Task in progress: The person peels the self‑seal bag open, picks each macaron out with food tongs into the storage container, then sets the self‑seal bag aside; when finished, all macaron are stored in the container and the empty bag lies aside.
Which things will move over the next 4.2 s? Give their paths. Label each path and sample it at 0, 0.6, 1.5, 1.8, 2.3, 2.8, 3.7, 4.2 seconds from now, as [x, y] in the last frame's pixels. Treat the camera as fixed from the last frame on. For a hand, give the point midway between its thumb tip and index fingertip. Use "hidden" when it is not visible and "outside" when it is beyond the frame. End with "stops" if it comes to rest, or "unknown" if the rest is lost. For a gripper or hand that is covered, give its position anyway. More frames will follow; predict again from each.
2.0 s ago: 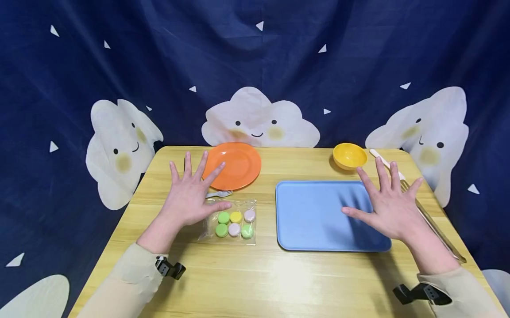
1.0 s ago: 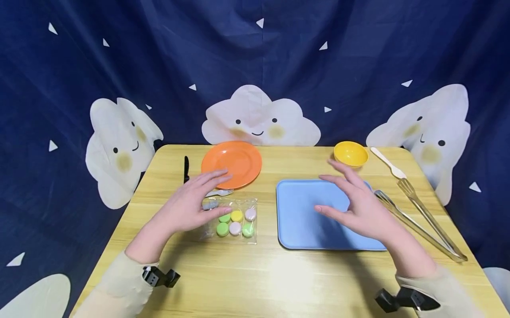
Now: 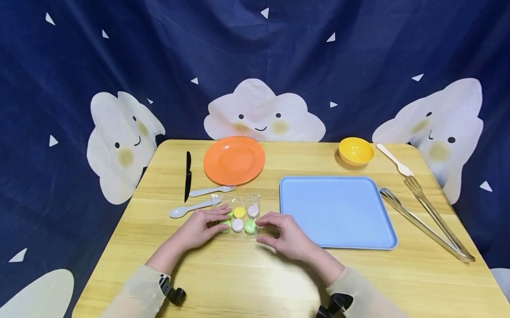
right hand: [255, 234] [249, 239] [257, 230] [249, 231] [260, 223] [254, 220] [254, 214] [260, 212]

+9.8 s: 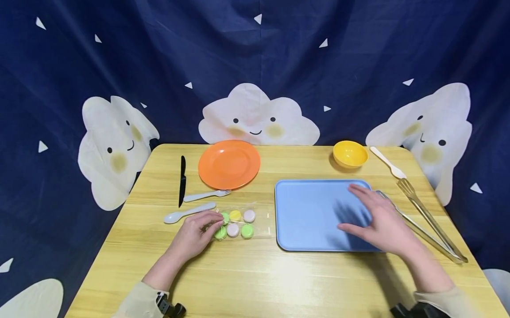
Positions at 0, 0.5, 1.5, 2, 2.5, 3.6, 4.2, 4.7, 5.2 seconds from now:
metal food tongs: [425, 223] [425, 223] [405, 198] [343, 203] [309, 212] [275, 216] [278, 216] [306, 207] [324, 201]
pink macaron: [249, 216] [249, 216] [249, 216] [249, 216] [249, 216] [249, 216] [252, 214] [276, 203] [296, 194]
right hand: [343, 207] [421, 209] [411, 213] [353, 215] [319, 219] [285, 221] [289, 220] [315, 216] [333, 210]

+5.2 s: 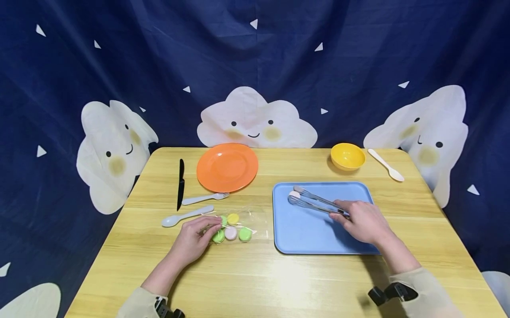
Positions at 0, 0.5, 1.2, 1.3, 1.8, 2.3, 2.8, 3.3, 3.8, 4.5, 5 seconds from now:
metal food tongs: [320, 203] [314, 205] [280, 219] [275, 220] [272, 229] [272, 231] [286, 221] [323, 206] [346, 204] [332, 204] [299, 220]
green macaron: [245, 234] [245, 234] [245, 234] [245, 234] [245, 234] [245, 233] [259, 219] [295, 199] [321, 194] stops
right hand: [331, 213] [324, 218] [290, 225] [286, 227] [282, 232] [283, 237] [299, 225] [334, 217] [358, 213] [344, 214] [309, 226]

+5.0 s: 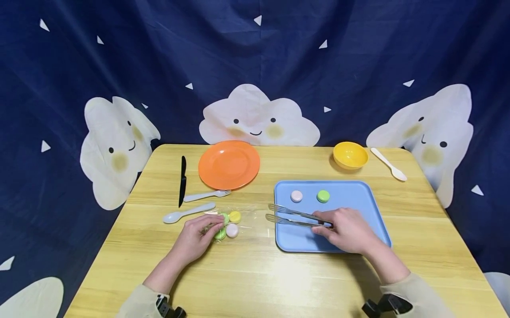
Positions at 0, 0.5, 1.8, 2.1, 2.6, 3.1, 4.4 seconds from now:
metal food tongs: [300, 218] [276, 225] [273, 225] [294, 220] [342, 206] [373, 206] [311, 217]
pink macaron: [232, 231] [232, 231] [247, 225] [266, 218] [312, 196] [344, 193] [346, 196]
right hand: [311, 225] [286, 229] [286, 229] [307, 226] [355, 218] [387, 215] [323, 227]

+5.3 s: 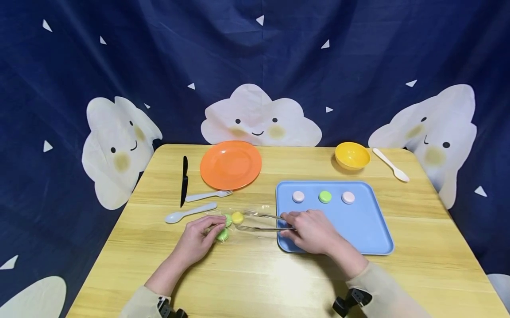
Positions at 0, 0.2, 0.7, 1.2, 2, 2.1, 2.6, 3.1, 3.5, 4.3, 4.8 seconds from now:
metal food tongs: [268, 223] [268, 222] [262, 221] [278, 221] [329, 225] [330, 225] [316, 225] [284, 226] [265, 229] [258, 222] [256, 223]
yellow macaron: [237, 217] [237, 217] [237, 216] [251, 214] [300, 215] [301, 216] [300, 215] [300, 215] [300, 215] hidden hidden
right hand: [278, 228] [277, 226] [275, 228] [293, 230] [344, 238] [345, 239] [328, 236] [295, 232] [275, 233] [267, 228] [267, 230]

